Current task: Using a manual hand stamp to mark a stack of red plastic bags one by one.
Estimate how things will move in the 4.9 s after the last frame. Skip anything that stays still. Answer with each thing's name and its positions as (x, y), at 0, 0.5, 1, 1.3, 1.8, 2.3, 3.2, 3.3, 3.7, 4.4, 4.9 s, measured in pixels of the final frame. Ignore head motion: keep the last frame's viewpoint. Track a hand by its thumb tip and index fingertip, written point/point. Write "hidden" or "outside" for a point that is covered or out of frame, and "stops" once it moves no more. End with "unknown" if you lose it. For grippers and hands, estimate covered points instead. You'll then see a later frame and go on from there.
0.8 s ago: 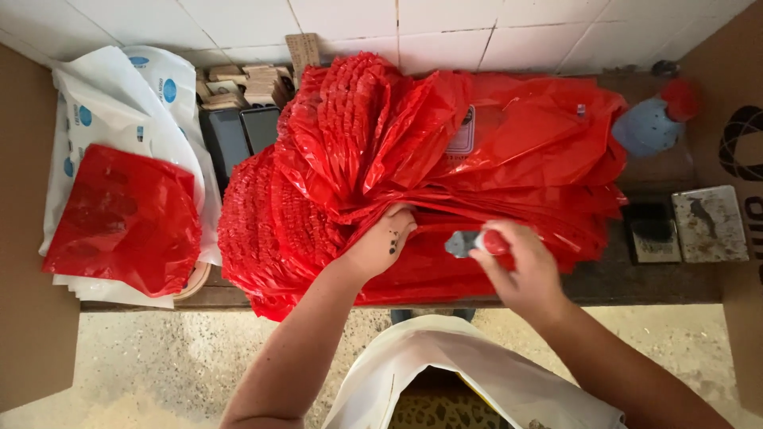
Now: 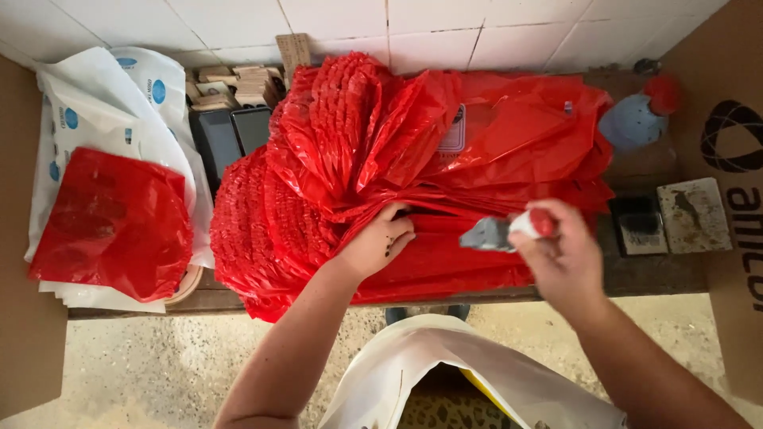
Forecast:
hand stamp with red knob: (510, 230) (455, 222) (711, 196) (678, 199) (675, 197) (677, 236) (444, 237) (451, 233) (518, 235) (447, 247) (507, 215)
left hand: (416, 233)/(412, 230) (406, 229)/(417, 221) (386, 238)/(405, 242) (388, 239)/(411, 241) (411, 249)/(416, 247) (410, 250)/(409, 249) (418, 242)/(412, 223) (413, 240)/(415, 223) (399, 241)/(410, 245) (413, 228)/(410, 228) (413, 241)/(404, 217)
right hand: (515, 240)/(536, 206) (452, 227)/(458, 199) (717, 206)/(748, 180) (684, 205)/(700, 180) (679, 203)/(700, 177) (673, 240)/(695, 218) (440, 244)/(444, 218) (451, 240)/(456, 212) (525, 241)/(547, 209) (443, 256)/(449, 233) (515, 219)/(534, 183)

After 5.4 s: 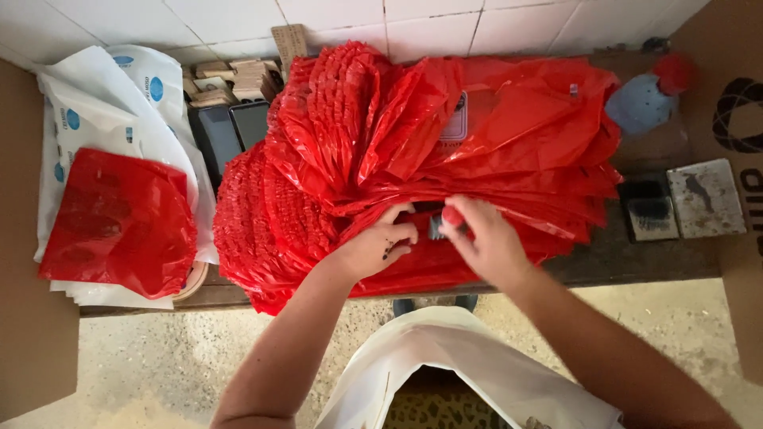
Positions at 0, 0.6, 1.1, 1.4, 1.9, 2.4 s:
hand stamp with red knob: (446, 222) (465, 238) (484, 198) (461, 235) (477, 203) (439, 222)
left hand: (412, 253)/(413, 246) (413, 217)/(408, 197) (406, 234)/(412, 197) (409, 230)/(415, 210) (404, 228)/(412, 204) (409, 233)/(414, 229)
right hand: (448, 231)/(448, 205) (462, 249)/(470, 222) (492, 199)/(507, 164) (460, 249)/(468, 221) (485, 209)/(503, 173) (437, 230)/(444, 204)

